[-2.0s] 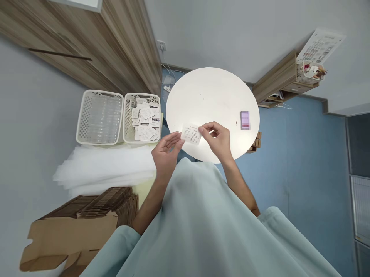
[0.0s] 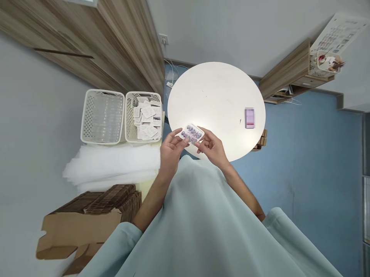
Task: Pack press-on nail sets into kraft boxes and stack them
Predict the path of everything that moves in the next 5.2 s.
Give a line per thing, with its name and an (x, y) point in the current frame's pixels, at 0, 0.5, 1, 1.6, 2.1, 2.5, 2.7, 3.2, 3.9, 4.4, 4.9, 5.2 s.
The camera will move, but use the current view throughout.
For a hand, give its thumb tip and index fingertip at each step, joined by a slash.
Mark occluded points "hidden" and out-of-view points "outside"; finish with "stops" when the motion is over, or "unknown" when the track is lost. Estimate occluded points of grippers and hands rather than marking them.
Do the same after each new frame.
clear hinged plastic case: hidden hidden hidden hidden hidden hidden hidden hidden (97, 131) (193, 140) (219, 149) (224, 153)
left hand: (189, 138)/(182, 130) (196, 142)/(192, 134) (198, 134)/(191, 131) (182, 140)/(182, 137) (148, 140)/(149, 137) (111, 134)/(104, 127) (115, 131)/(107, 125) (120, 127)/(106, 124) (111, 127)/(87, 120) (190, 146)/(179, 126) (221, 157)/(209, 132) (227, 162)/(218, 136)
right hand: (195, 143)/(194, 127) (201, 139)/(202, 141) (208, 132)/(207, 137) (195, 144)/(198, 144) (184, 143)/(186, 142) (171, 148)/(175, 145) (170, 149)/(175, 147) (171, 151)/(175, 149) (178, 149)/(180, 146) (195, 148)/(193, 128) (220, 159)/(217, 137) (224, 164)/(220, 144)

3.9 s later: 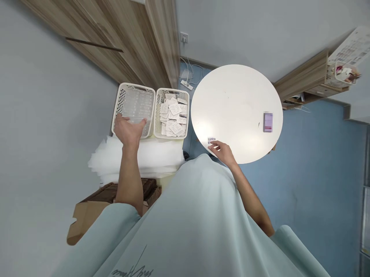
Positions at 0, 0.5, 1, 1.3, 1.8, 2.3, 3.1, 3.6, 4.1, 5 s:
white card of purple press-on nails: (212, 140) (212, 140) (212, 140) (212, 140) (212, 140) (212, 140) (212, 140) (212, 140) (212, 140) (241, 134)
clear hinged plastic case: (133, 123) (232, 138) (256, 149) (260, 153) (256, 156) (245, 146) (232, 136) (212, 141) (203, 148) (230, 138)
left hand: (146, 120)/(125, 113) (230, 144)/(217, 124) (258, 157)/(247, 132) (265, 161)/(255, 136) (259, 167)/(252, 139) (244, 157)/(234, 131) (228, 146)/(218, 127) (212, 146)/(200, 133) (203, 153)/(191, 144) (228, 140)/(222, 131)
right hand: (209, 147)/(209, 144) (236, 146)/(233, 127) (257, 158)/(253, 137) (260, 164)/(256, 144) (256, 169)/(251, 149) (250, 154)/(248, 144) (239, 130)/(240, 135) (221, 128)/(219, 130) (215, 143)/(215, 137) (249, 135)/(248, 132)

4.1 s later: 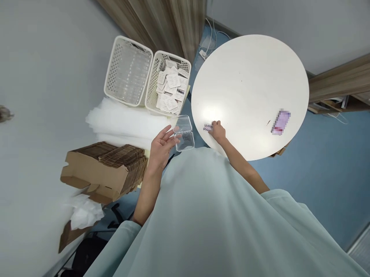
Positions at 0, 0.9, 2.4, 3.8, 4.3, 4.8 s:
white card of purple press-on nails: (208, 128) (228, 129) (205, 144) (213, 138) (213, 134) (212, 133)
clear hinged plastic case: (184, 134) (217, 130) (208, 135) (213, 137) (213, 134) (212, 133)
left hand: (179, 139)/(173, 126) (211, 132)/(211, 120) (199, 138)/(202, 124) (206, 133)/(206, 116) (206, 141)/(202, 125) (206, 139)/(202, 126)
right hand: (210, 131)/(212, 126) (234, 133)/(238, 129) (221, 115)/(218, 122) (217, 147)/(218, 149) (218, 143)/(217, 145) (217, 141)/(216, 144)

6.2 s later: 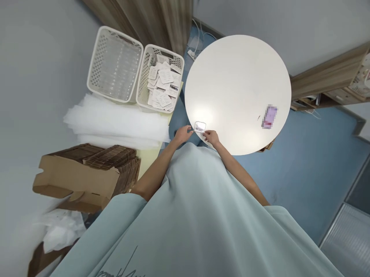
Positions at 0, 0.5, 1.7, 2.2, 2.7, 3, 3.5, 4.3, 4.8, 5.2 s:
white card of purple press-on nails: (199, 127) hidden hidden (200, 127) (200, 127) (200, 127) (200, 127) (200, 127) (208, 127) (225, 136)
clear hinged plastic case: (199, 127) hidden hidden (200, 127) (200, 127) (200, 127) (200, 127) (200, 127) (208, 127) (225, 136)
white foam wrap sheet: hidden hidden (128, 127) (187, 109) (224, 122) (224, 120) (227, 112) (228, 114) (235, 117) (236, 116)
left hand: (192, 131)/(192, 127) (137, 132)/(130, 125) (167, 136)/(173, 134) (212, 132)/(204, 120) (222, 130)/(217, 121) (220, 129)/(214, 119) (227, 128)/(221, 127) (200, 128)/(203, 121) (205, 133)/(209, 123) (221, 141)/(227, 133)
right hand: (203, 134)/(203, 135) (182, 129)/(182, 128) (163, 129)/(167, 114) (222, 123)/(220, 126) (234, 128)/(233, 129) (231, 131)/(230, 132) (227, 127)/(227, 128) (238, 129)/(238, 130) (241, 134)/(242, 135) (238, 142)/(239, 142)

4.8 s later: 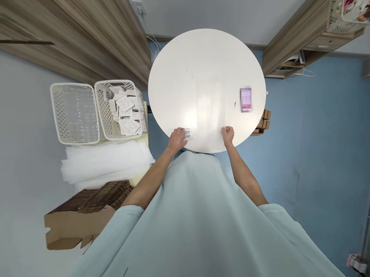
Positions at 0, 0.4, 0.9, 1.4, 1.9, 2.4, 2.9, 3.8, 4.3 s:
white card of purple press-on nails: (187, 134) (207, 136) (207, 138) (205, 137) hidden hidden hidden hidden hidden
clear hinged plastic case: (187, 134) (207, 136) (207, 138) (205, 137) hidden hidden hidden hidden hidden
white foam wrap sheet: (210, 114) (211, 112) (212, 113) (211, 112) (206, 110) (205, 111) (202, 110) (203, 111) (198, 110)
left hand: (185, 141)/(186, 130) (205, 142)/(208, 133) (204, 144)/(208, 135) (205, 138)/(204, 132) (201, 138)/(201, 138) (197, 136)/(197, 137) (195, 135)/(196, 137) (200, 148)/(205, 136) (198, 147)/(203, 136)
right hand: (223, 127)/(225, 128) (224, 137)/(226, 136) (223, 142)/(223, 145) (208, 142)/(210, 144) (201, 143)/(200, 145) (209, 139)/(210, 139) (205, 136)/(207, 137) (205, 136)/(208, 137) (212, 141)/(203, 135)

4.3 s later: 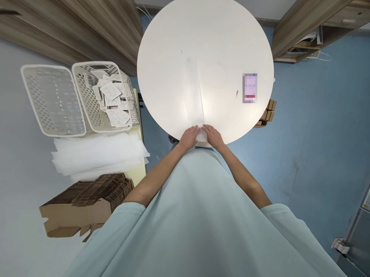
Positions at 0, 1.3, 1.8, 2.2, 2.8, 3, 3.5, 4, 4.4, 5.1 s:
white foam wrap sheet: (195, 100) (191, 92) (195, 108) (194, 107) (192, 103) (192, 103) (194, 115) (194, 110) (192, 109) (194, 125)
left hand: (194, 141)/(201, 129) (194, 121)/(197, 112) (196, 141)/(196, 126) (193, 128)/(192, 126) (190, 122)/(189, 113) (191, 123)/(195, 115) (191, 138)/(195, 127) (191, 123)/(188, 124) (190, 121)/(186, 112) (192, 141)/(193, 129)
right hand: (210, 134)/(201, 128) (200, 121)/(195, 114) (199, 138)/(197, 128) (200, 127)/(200, 124) (200, 120)/(199, 114) (199, 123)/(195, 117) (197, 137)/(195, 128) (198, 119)/(198, 118) (199, 117)/(198, 109) (197, 140)/(196, 130)

